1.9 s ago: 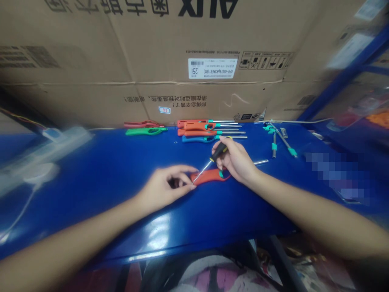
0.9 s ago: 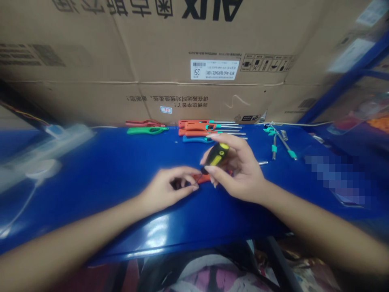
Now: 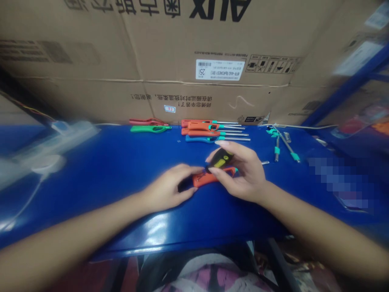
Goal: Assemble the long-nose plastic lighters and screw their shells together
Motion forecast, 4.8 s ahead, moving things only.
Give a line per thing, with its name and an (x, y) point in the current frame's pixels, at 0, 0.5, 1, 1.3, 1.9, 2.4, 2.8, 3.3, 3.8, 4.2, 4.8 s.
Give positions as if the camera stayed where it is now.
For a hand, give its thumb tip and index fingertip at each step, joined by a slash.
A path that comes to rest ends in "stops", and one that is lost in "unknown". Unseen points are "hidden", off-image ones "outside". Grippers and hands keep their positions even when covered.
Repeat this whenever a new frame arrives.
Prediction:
black and yellow screwdriver: (215, 162) (215, 162) (215, 162) (214, 162) (214, 161) (209, 153) (204, 151) (214, 160) (214, 157) (212, 156) (215, 161)
left hand: (194, 188)/(205, 172) (195, 190)/(205, 175) (196, 190)/(205, 174) (195, 190)/(205, 174) (195, 190)/(204, 174) (198, 188)/(202, 173) (201, 187)/(207, 177) (207, 192)/(210, 178) stops
right hand: (213, 174)/(221, 142) (211, 175)/(218, 144) (211, 175)/(217, 144) (211, 174)/(216, 144) (211, 173)/(215, 141) (201, 165)/(202, 136) (195, 158)/(188, 136) (222, 158)/(201, 140) (222, 154)/(201, 134) (222, 147)/(205, 132) (212, 162)/(202, 146)

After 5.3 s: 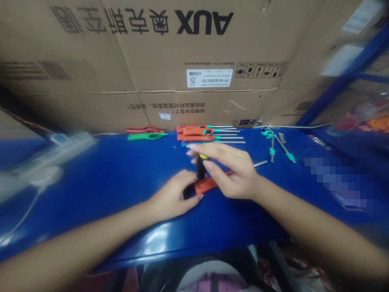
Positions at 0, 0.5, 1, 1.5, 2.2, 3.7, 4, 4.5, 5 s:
right hand: (209, 163)/(188, 152) (200, 168)/(191, 151) (201, 170)/(190, 151) (205, 160)/(187, 145) (204, 167)/(188, 154) (207, 163)/(192, 154) (199, 173)/(188, 160) (199, 167)/(187, 152) (196, 170)/(189, 154)

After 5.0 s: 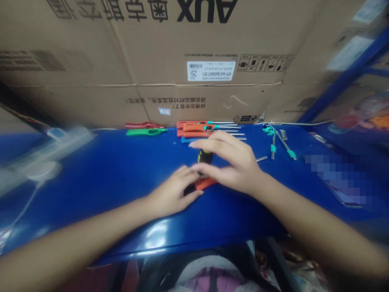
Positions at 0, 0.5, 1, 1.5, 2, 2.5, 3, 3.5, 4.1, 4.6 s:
orange long-nose lighter: (210, 182) (209, 182) (209, 182) (209, 182) (205, 184) (215, 179) (215, 175) (200, 124) stops
black and yellow screwdriver: (204, 159) (198, 161) (199, 161) (195, 163) (199, 165) (220, 138) (265, 129) (258, 146) (260, 146) (262, 146)
left hand: (202, 191)/(207, 180) (203, 191)/(209, 180) (202, 191)/(208, 180) (203, 191)/(210, 180) (203, 190)/(206, 182) (197, 190)/(207, 175) (198, 182)/(201, 174) (184, 126)/(182, 123) (190, 121)/(189, 119) (182, 123)/(184, 119)
right hand: (196, 166)/(189, 149) (201, 163)/(187, 149) (200, 162)/(185, 148) (204, 163)/(183, 146) (197, 170)/(185, 160) (225, 133)/(221, 122) (258, 131)/(255, 130) (259, 155)/(255, 149) (243, 149)/(241, 145) (224, 159)/(215, 148)

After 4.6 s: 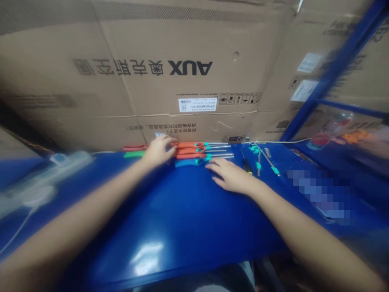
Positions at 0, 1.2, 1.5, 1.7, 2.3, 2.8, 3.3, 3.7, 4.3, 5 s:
green upper shell half: (136, 153) (153, 181) (159, 190) (184, 197) (193, 192) (192, 188) (180, 185) (191, 183) stops
green lower shell half: (136, 156) (154, 184) (159, 192) (185, 200) (194, 194) (193, 194) (198, 184) (195, 203) (195, 199) (192, 199)
right hand: (214, 178)/(206, 168) (207, 184)/(200, 180) (201, 194)/(189, 182) (199, 205)/(197, 198) (208, 205)/(218, 195) (208, 192)/(213, 189) (218, 175)/(220, 178) (211, 196)/(220, 196) (208, 191)/(204, 189) (205, 191)/(204, 191)

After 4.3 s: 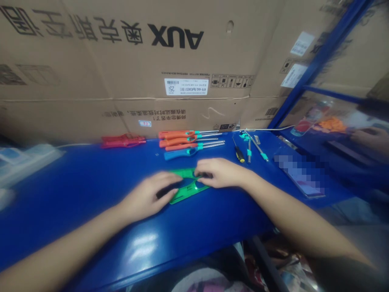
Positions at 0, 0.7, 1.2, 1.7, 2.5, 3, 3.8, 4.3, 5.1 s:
green lower shell half: (189, 191) (186, 190) (186, 186) (187, 186) (189, 187) (189, 186) (178, 186) stops
metal lighter nozzle with teal collar and tubing: (258, 148) (258, 148) (258, 148) (258, 148) (258, 148) (260, 149) (244, 133) (201, 161) (197, 161)
left hand: (175, 191)/(184, 181) (177, 197)/(186, 185) (172, 190)/(183, 185) (171, 190)/(186, 184) (176, 199)/(186, 186) (176, 197)/(185, 185) (161, 197)/(174, 187) (164, 195)/(171, 188) (170, 187)/(175, 181)
right hand: (201, 181)/(197, 179) (198, 181)/(197, 180) (195, 181)/(196, 179) (195, 179)/(196, 178) (210, 155)/(210, 155) (255, 148)/(259, 145) (242, 135)/(243, 134) (198, 163)/(201, 165) (195, 160)/(200, 168)

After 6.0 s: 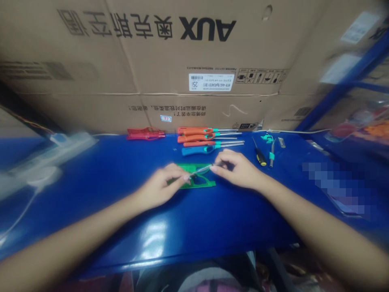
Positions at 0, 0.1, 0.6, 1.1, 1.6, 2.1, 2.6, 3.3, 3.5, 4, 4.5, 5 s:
metal lighter nozzle with teal collar and tubing: (219, 165) (220, 165) (219, 167) (223, 183) (223, 179) (218, 172) (219, 172) (218, 174) (219, 175) (221, 181) stops
left hand: (190, 179)/(194, 182) (190, 178)/(193, 184) (189, 178)/(192, 177) (188, 181)/(193, 178) (188, 181)/(193, 178) (187, 178)/(190, 176) (188, 178)/(190, 175) (188, 179)/(190, 174) (187, 178)/(189, 173) (188, 181)/(193, 179) (187, 182)/(191, 181) (185, 189)/(193, 184)
right hand: (211, 169)/(220, 172) (213, 165)/(218, 173) (216, 167)/(216, 174) (221, 183)/(220, 186) (216, 183)/(223, 184) (213, 174)/(208, 175) (213, 173)/(210, 173) (213, 176)/(211, 177) (215, 179)/(211, 181) (216, 185)/(210, 186) (217, 186)/(213, 185) (217, 186)/(214, 185)

